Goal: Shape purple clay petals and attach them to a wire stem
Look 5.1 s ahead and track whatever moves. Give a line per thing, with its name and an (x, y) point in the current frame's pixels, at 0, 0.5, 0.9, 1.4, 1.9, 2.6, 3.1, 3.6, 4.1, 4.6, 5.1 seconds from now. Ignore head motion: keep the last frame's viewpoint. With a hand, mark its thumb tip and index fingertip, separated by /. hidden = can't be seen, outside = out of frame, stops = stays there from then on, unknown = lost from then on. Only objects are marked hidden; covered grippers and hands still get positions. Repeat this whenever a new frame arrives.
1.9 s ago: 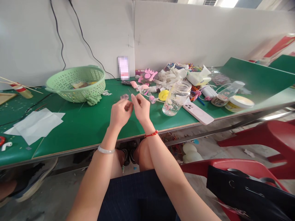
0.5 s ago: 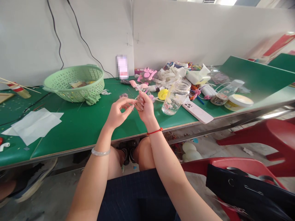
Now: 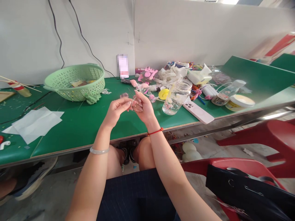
thin silver wire: (133, 103) (133, 105) (134, 105) (134, 105) (136, 99) (137, 98) (135, 100) (136, 100) (134, 96) (136, 99) (135, 99)
right hand: (134, 88)/(141, 101) (130, 93)/(140, 101) (130, 92)/(140, 101) (130, 91)/(139, 102) (132, 90)/(141, 103) (138, 88)/(144, 101) (135, 89)/(143, 101) stops

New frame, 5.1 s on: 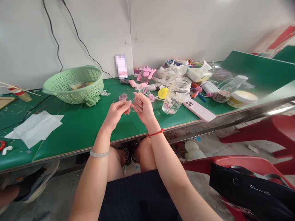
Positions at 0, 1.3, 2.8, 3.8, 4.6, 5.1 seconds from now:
thin silver wire: (133, 100) (133, 100) (133, 103) (132, 108) stops
left hand: (133, 101)/(132, 109) (133, 101)/(129, 112) (130, 109)/(135, 106) (131, 107)/(135, 105) (130, 109)/(132, 107) (133, 110)/(132, 108)
right hand: (133, 90)/(143, 101) (131, 96)/(142, 103) (130, 97)/(140, 105) (130, 98)/(140, 105) (127, 97)/(140, 106) (126, 97)/(139, 105)

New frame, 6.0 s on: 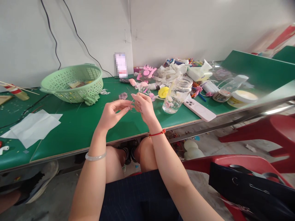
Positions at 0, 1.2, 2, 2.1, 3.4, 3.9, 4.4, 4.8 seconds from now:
thin silver wire: (132, 106) (132, 105) (126, 102) (126, 102) (126, 103) (127, 103) (130, 101) (130, 101)
left hand: (134, 108)/(133, 104) (131, 108)/(132, 104) (126, 106)/(128, 104) (124, 105)/(127, 103) (123, 106)/(128, 103) (123, 105)/(128, 101) (126, 103)/(131, 102) (128, 105)/(131, 103)
right hand: (130, 93)/(141, 103) (129, 92)/(141, 103) (123, 99)/(132, 100) (123, 101)/(131, 100) (128, 104)/(129, 103) (128, 105)/(127, 102) (129, 95)/(131, 103) (128, 95)/(131, 104)

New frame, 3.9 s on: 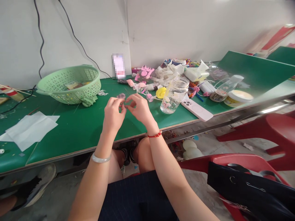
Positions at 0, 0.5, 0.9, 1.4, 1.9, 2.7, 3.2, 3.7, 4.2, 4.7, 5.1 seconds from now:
left hand: (121, 106)/(125, 102) (124, 104)/(129, 103) (126, 106)/(129, 104) (123, 105)/(126, 97) (125, 105)/(128, 104) (123, 106)/(124, 108) (123, 108)/(124, 106) (120, 104)/(122, 100) (121, 102)/(124, 101) (121, 101)/(123, 102) (125, 101)/(125, 103)
right hand: (126, 106)/(125, 103) (126, 96)/(129, 104) (126, 96)/(129, 105) (125, 96)/(131, 107) (125, 99)/(128, 108) (123, 99)/(129, 106) (123, 97)/(130, 106) (124, 97)/(129, 104) (126, 95)/(130, 98) (131, 90)/(134, 101) (128, 94)/(130, 103)

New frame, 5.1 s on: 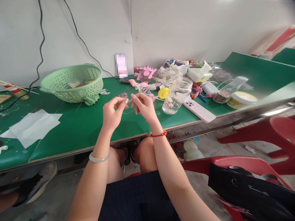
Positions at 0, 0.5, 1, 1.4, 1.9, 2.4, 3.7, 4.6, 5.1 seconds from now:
thin silver wire: (129, 104) (126, 105) (128, 104) (128, 105) (128, 105) (131, 103) (137, 108) (138, 114) (143, 112)
left hand: (128, 100)/(128, 103) (126, 98)/(124, 103) (128, 98)/(126, 103) (128, 99)/(126, 103) (127, 97)/(125, 102) (127, 96)/(130, 106) (143, 112)/(137, 117) (142, 119)/(137, 121) (139, 112)/(134, 116)
right hand: (131, 93)/(133, 102) (129, 100)/(126, 100) (131, 98)/(128, 100) (131, 97)/(128, 102) (126, 97)/(128, 97) (132, 91)/(137, 102) (131, 99)/(141, 104) (133, 107)/(143, 107) (133, 103)/(145, 104)

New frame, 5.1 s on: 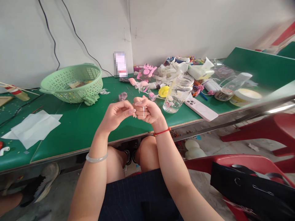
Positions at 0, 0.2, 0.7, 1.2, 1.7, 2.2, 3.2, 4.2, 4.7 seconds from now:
thin silver wire: (143, 112) (145, 106) (141, 105) (138, 106) (136, 107) (136, 107) (136, 105) stops
left hand: (139, 111)/(134, 116) (139, 109)/(137, 113) (142, 111)/(143, 114) (138, 112)/(139, 116) (133, 113)/(134, 116) (133, 114)/(134, 117) (134, 107)/(127, 116) (138, 107)/(139, 112) (140, 108)/(137, 113)
right hand: (133, 103)/(145, 103) (135, 94)/(145, 100) (134, 94)/(145, 102) (133, 96)/(145, 104) (132, 98)/(145, 103) (131, 99)/(143, 103) (130, 95)/(143, 103) (131, 92)/(143, 103) (130, 92)/(141, 103)

